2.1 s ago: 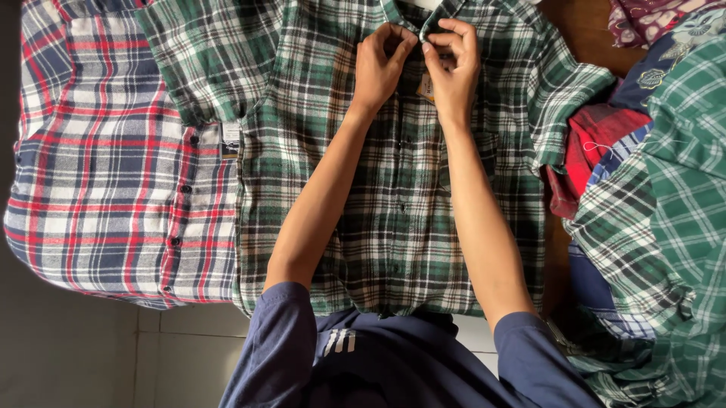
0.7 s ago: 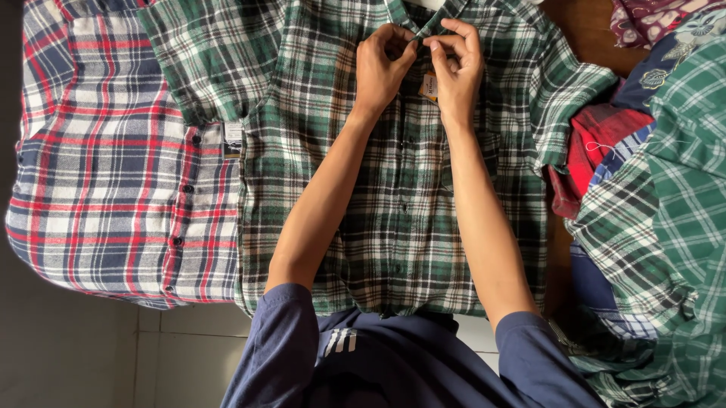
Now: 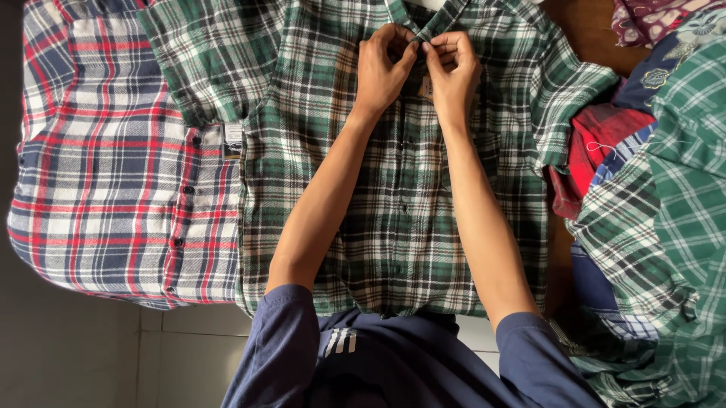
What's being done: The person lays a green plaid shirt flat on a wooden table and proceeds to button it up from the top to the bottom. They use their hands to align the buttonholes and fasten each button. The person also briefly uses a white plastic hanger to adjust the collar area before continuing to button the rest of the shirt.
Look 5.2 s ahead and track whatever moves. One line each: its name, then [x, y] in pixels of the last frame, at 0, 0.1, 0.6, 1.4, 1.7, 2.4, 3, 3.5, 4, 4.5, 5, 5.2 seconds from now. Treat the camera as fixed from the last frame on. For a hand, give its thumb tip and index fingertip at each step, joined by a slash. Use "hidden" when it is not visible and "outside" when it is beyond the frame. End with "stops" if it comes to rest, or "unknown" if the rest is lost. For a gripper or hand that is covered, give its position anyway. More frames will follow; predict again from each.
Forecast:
left hand: [414, 46]/[413, 46] [414, 44]/[413, 43] [414, 44]/[412, 43] [416, 39]/[410, 43] [414, 39]/[405, 39] [401, 41]/[402, 25] [401, 86]/[397, 81] [398, 86]/[391, 81] [402, 90]/[398, 85] stops
right hand: [423, 48]/[431, 46] [423, 48]/[428, 46] [420, 49]/[425, 40] [415, 48]/[424, 43] [415, 49]/[422, 43] [460, 34]/[460, 16] [408, 84]/[426, 80] [428, 86]/[428, 82] [423, 75]/[423, 78] [415, 92]/[421, 87] [412, 93]/[418, 88] [414, 87]/[421, 87]

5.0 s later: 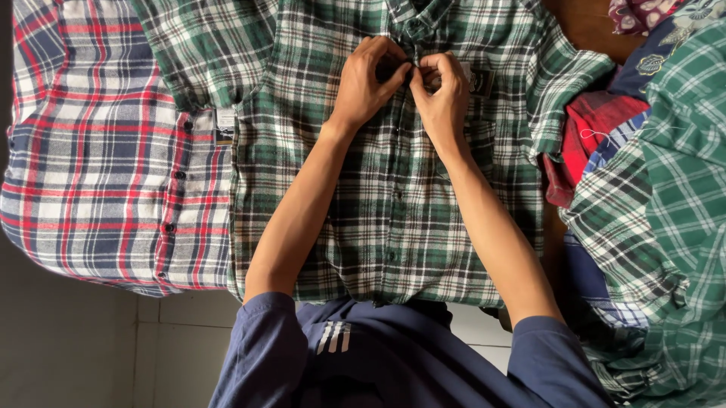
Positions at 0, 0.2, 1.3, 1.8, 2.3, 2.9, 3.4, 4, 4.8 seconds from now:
left hand: [409, 68]/[401, 62] [407, 71]/[399, 65] [407, 68]/[400, 61] [403, 67]/[399, 62] [406, 68]/[397, 63] [402, 72]/[397, 60] [400, 69]/[397, 58] [397, 66]/[395, 61] [393, 67]/[389, 57]

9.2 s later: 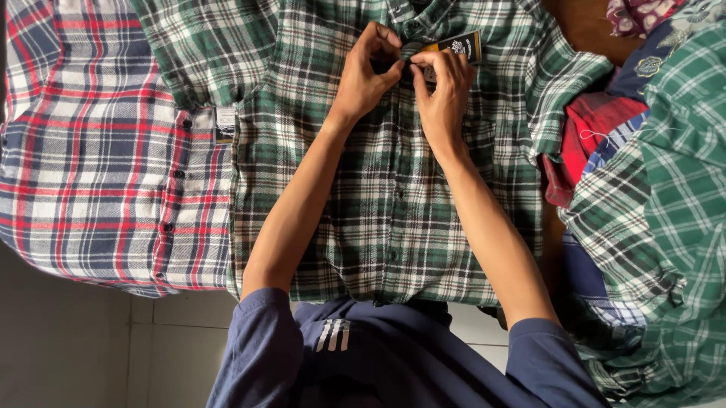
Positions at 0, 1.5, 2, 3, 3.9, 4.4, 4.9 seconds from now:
green plaid shirt with hang tags: [392, 129] [396, 127] [397, 124] [399, 125] [403, 138] [405, 158] [403, 160]
left hand: [401, 65]/[397, 45] [406, 71]/[410, 52] [404, 60]/[403, 54] [410, 65]/[407, 61] [356, 161]/[354, 134] [285, 288]/[268, 299] [262, 292]/[245, 299]
right hand: [410, 67]/[416, 60] [434, 61]/[433, 53] [422, 67]/[422, 58] [431, 68]/[425, 56] [408, 154]/[400, 140] [360, 254]/[345, 221] [360, 258]/[345, 224]

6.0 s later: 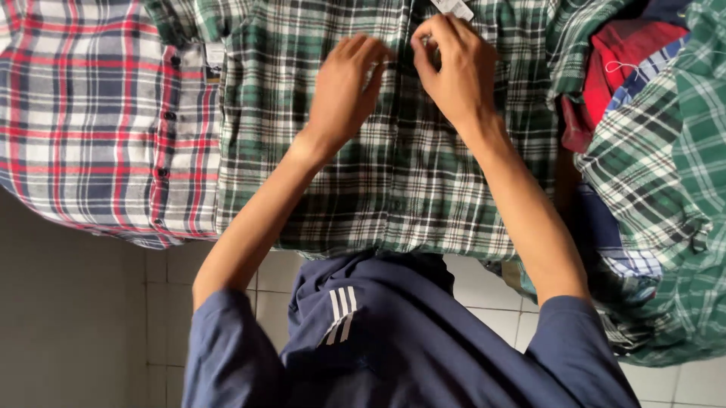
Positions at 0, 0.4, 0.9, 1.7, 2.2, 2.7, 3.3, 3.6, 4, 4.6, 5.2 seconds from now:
green plaid shirt with hang tags: [395, 68] [406, 56] stops
left hand: [380, 68]/[388, 59] [396, 26]/[404, 14] [404, 28]/[402, 21] [417, 58]/[409, 47] [411, 62]/[408, 54] [401, 67]/[410, 48] [402, 62]/[413, 35] [405, 60]/[414, 26] [405, 62]/[411, 29] [404, 58]/[411, 41] [401, 55]/[412, 41]
right hand: [419, 41]/[421, 41] [405, 61]/[424, 44] [426, 54]/[431, 50] [434, 50]/[435, 51] [431, 52]/[431, 53] [425, 69]/[429, 64] [425, 64]/[430, 62] [424, 63]/[428, 60] [421, 64]/[426, 58] [423, 61]/[425, 54] [421, 59]/[424, 51]

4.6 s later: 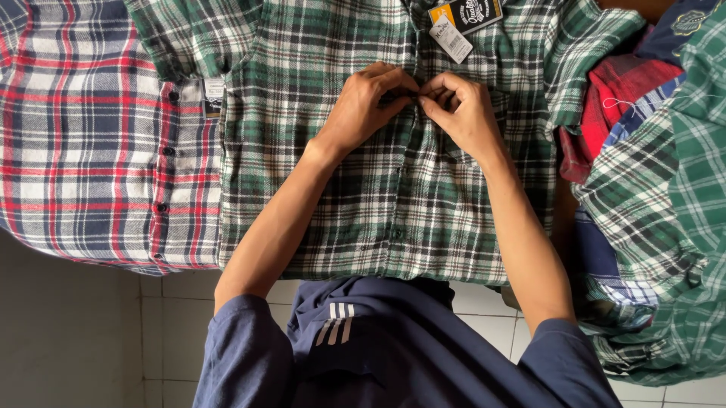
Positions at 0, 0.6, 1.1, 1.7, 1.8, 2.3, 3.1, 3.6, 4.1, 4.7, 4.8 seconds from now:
left hand: [403, 103]/[411, 89] [400, 100]/[411, 88] [402, 99]/[404, 91] [401, 97]/[404, 91] [402, 97]/[403, 91] [412, 101]/[405, 93] [403, 108]/[403, 95] [402, 106]/[405, 96] [409, 101]/[405, 92] [405, 127]/[412, 124] [395, 164]/[400, 158]
right hand: [421, 104]/[423, 98] [419, 103]/[423, 95] [421, 102]/[423, 95] [421, 103]/[418, 90] [421, 104]/[420, 91] [422, 107]/[421, 96] [418, 111]/[421, 98] [419, 110]/[423, 99] [417, 106]/[423, 97] [392, 188]/[414, 175] [397, 185]/[414, 174]

